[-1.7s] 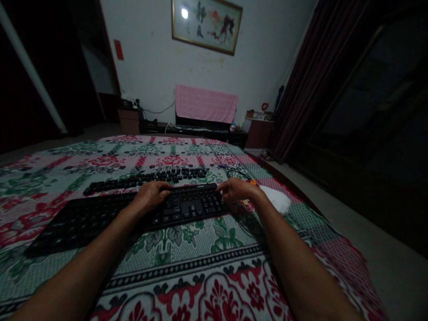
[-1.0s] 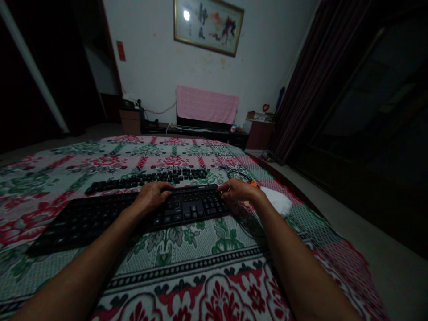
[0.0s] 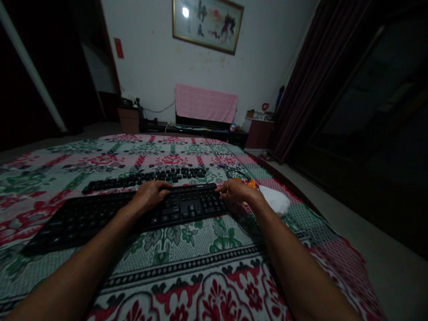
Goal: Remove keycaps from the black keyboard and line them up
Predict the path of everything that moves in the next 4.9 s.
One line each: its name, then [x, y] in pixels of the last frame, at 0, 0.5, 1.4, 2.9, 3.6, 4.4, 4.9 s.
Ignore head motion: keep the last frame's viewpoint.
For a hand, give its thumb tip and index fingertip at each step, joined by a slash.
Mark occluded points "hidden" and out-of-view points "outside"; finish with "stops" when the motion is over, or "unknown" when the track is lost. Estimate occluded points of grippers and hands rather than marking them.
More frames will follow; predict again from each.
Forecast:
black keycap: hidden hidden [206, 175] [216, 183] [217, 185] [212, 191] [212, 192]
right hand: [224, 198]/[216, 195] [222, 194]/[217, 194] [207, 176]/[203, 172] [219, 189]/[214, 185] [223, 192]/[217, 190] [218, 195]/[211, 193] [217, 194]/[212, 194]

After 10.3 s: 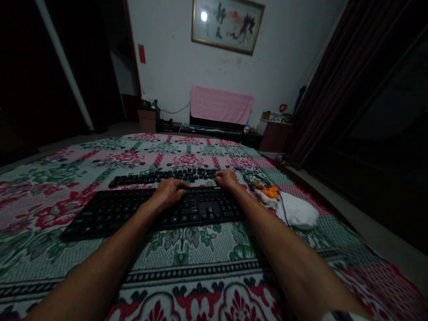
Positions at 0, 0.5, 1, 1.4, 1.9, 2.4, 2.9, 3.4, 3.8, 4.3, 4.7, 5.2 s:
black keycap: [215, 177] [214, 176] [216, 175] [221, 174] [223, 177] [222, 178] [224, 190] stops
left hand: [184, 190]/[189, 187] [184, 190]/[188, 187] [184, 190]/[188, 187] [184, 190]/[188, 187] [184, 190]/[188, 187] [184, 190]/[189, 187] [184, 191]/[188, 187] [200, 194]/[205, 191] [220, 197]/[223, 195] [222, 200]/[223, 200] stops
right hand: [218, 178]/[215, 176] [217, 177]/[213, 176] [217, 177]/[214, 174] [222, 174]/[219, 171] [226, 182]/[221, 177] [225, 180]/[222, 175] [229, 197]/[224, 193] stops

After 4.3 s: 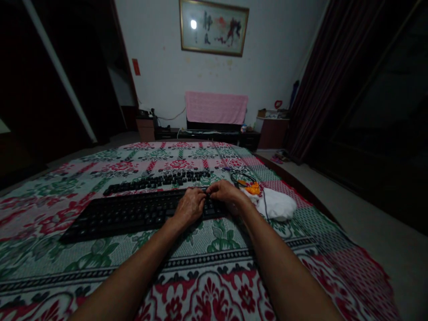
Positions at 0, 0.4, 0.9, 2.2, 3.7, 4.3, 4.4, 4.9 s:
left hand: [205, 199]/[207, 199] [204, 199]/[208, 198] [205, 199]/[208, 198] [193, 195]/[197, 193] [194, 195]/[197, 193] [184, 193]/[187, 190] [178, 194]/[180, 191] [167, 195]/[171, 193]
right hand: [213, 197]/[206, 195] [214, 197]/[207, 195] [214, 195]/[208, 195] [216, 198]/[208, 197] [209, 195]/[210, 198] [210, 196]/[208, 196] [211, 196]/[208, 196] [203, 180]/[199, 178]

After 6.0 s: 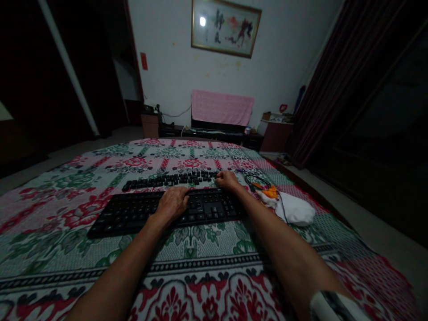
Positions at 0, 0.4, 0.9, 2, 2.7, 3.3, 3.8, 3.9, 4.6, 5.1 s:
black keycap: [217, 178] [225, 186] [223, 193] [222, 196] [222, 196] [222, 196] [222, 196] [222, 196] hidden hidden
left hand: [188, 196]/[191, 191] [188, 196]/[190, 191] [188, 196]/[190, 191] [189, 196]/[189, 191] [189, 196]/[190, 191] [189, 196]/[190, 191] [189, 196]/[190, 191] [189, 196]/[190, 191] [179, 192]/[180, 189] [179, 191]/[179, 191]
right hand: [218, 180]/[217, 179] [226, 188]/[224, 184] [226, 198]/[223, 195] [225, 197]/[221, 196] [224, 199]/[221, 197] [224, 196]/[223, 198] [224, 197]/[222, 197] [224, 197]/[222, 198] [223, 189]/[221, 191] [212, 180]/[208, 175]

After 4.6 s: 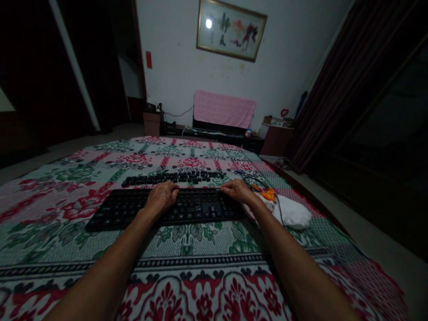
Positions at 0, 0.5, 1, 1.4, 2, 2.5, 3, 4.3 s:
black keycap: hidden [209, 179] [209, 179] [215, 179] [219, 192] [218, 193] [215, 195] [215, 197]
right hand: [222, 190]/[219, 191] [211, 180]/[208, 175] [210, 180]/[207, 178] [215, 181]/[213, 179] [223, 195]/[217, 191] [222, 195]/[217, 192] [219, 198]/[214, 195] [219, 199]/[213, 199]

